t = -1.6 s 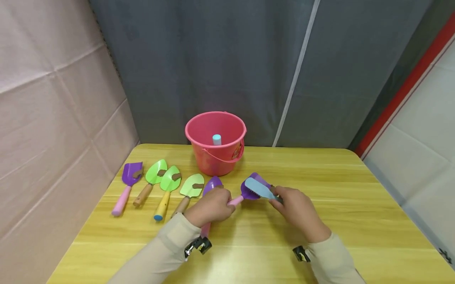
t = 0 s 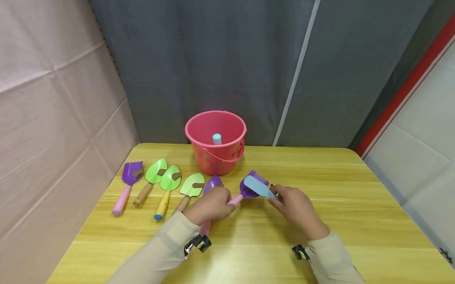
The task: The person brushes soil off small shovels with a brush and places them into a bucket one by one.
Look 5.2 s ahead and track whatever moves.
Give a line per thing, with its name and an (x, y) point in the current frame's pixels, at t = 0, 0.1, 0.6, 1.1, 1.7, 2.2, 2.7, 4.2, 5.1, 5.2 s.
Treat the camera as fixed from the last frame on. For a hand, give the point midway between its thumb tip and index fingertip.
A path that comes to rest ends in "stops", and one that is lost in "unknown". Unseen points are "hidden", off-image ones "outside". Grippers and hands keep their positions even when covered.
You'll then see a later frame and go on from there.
light blue brush: (261, 189) (262, 189) (272, 183) (258, 193) (271, 184) (258, 192) (262, 185) (280, 176) stops
right hand: (271, 201) (272, 200) (282, 195) (271, 203) (279, 197) (268, 204) (272, 200) (287, 189) stops

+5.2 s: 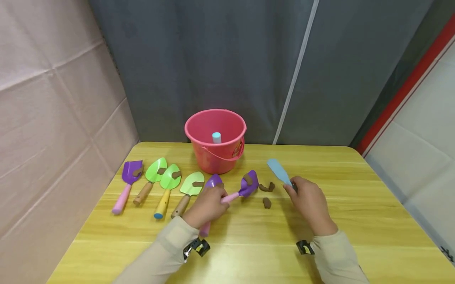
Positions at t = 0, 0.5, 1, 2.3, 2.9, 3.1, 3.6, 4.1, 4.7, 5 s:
light blue brush: (282, 174) (248, 190) (256, 188) (259, 186) (272, 180) (252, 191) (272, 181) (257, 188) (251, 191) (262, 184)
left hand: (229, 205) (234, 212) (235, 212) (235, 211) (232, 213) stops
right hand: (288, 188) (260, 203) (265, 201) (270, 199) (278, 195) (265, 204) (279, 195) (267, 203) (264, 203) (270, 198)

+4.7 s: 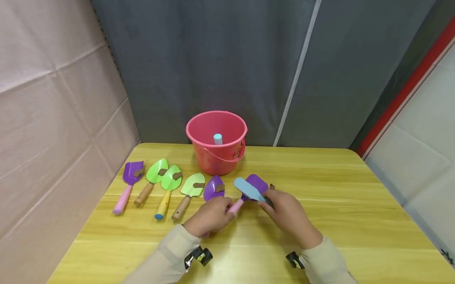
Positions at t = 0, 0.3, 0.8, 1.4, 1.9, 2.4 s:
light blue brush: (252, 192) (262, 186) (250, 195) (253, 189) (269, 180) (298, 167)
purple square shovel with pink handle: (244, 198) (245, 198) (242, 201) (243, 199) (243, 196) (230, 123)
left hand: (235, 215) (234, 216) (234, 216) (234, 217) (232, 213) (218, 141)
right hand: (265, 204) (271, 200) (264, 207) (266, 202) (278, 193) (304, 182)

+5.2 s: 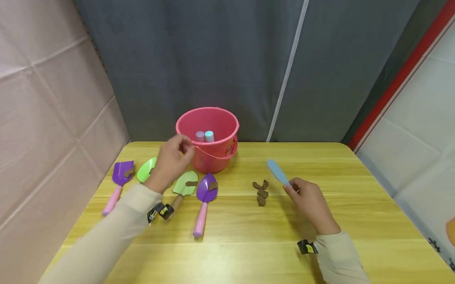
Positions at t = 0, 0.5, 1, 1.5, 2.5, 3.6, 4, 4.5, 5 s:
light blue brush: (279, 174) (269, 174) (255, 182) (244, 196) (253, 190) (247, 191) (249, 191) (251, 189) (254, 187)
purple pointed shovel with pink handle: (205, 200) (205, 202) (214, 202) (226, 199) (230, 202) stops
left hand: (194, 149) (203, 221) (206, 214) (218, 212) (222, 216) stops
right hand: (287, 188) (277, 189) (263, 197) (255, 209) (263, 203) (260, 203) (259, 203) (262, 201) (264, 199)

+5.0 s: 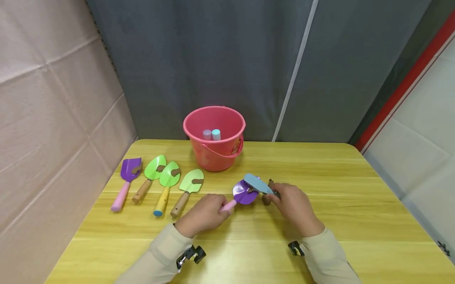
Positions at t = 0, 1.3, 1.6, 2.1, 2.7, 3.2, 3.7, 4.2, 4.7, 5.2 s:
light blue brush: (260, 185) (256, 187) (260, 184) (271, 177) (256, 188) (265, 184) (246, 197) (264, 181) (251, 186) (248, 186)
left hand: (229, 213) (227, 212) (228, 214) (227, 216) (225, 214) (222, 216) (224, 215) (223, 214) (226, 207) (227, 202)
right hand: (270, 198) (267, 200) (269, 195) (280, 190) (266, 200) (275, 198) (258, 208) (272, 196) (262, 199) (260, 197)

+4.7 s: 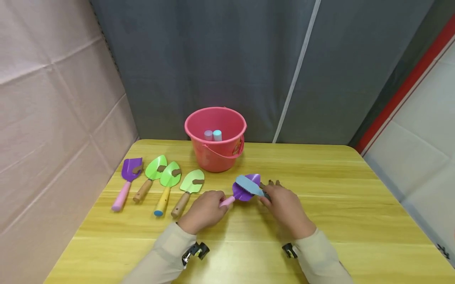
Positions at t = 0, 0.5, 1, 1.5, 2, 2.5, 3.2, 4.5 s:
light blue brush: (252, 187) (249, 187) (263, 178) (274, 172) (275, 174) (258, 178) (249, 185) (264, 181)
purple pointed shovel with pink handle: (236, 196) (236, 192) (237, 193) (235, 190) (234, 187) (238, 195) (239, 198) (238, 199)
right hand: (262, 200) (260, 198) (272, 192) (281, 186) (282, 187) (266, 191) (260, 198) (273, 195)

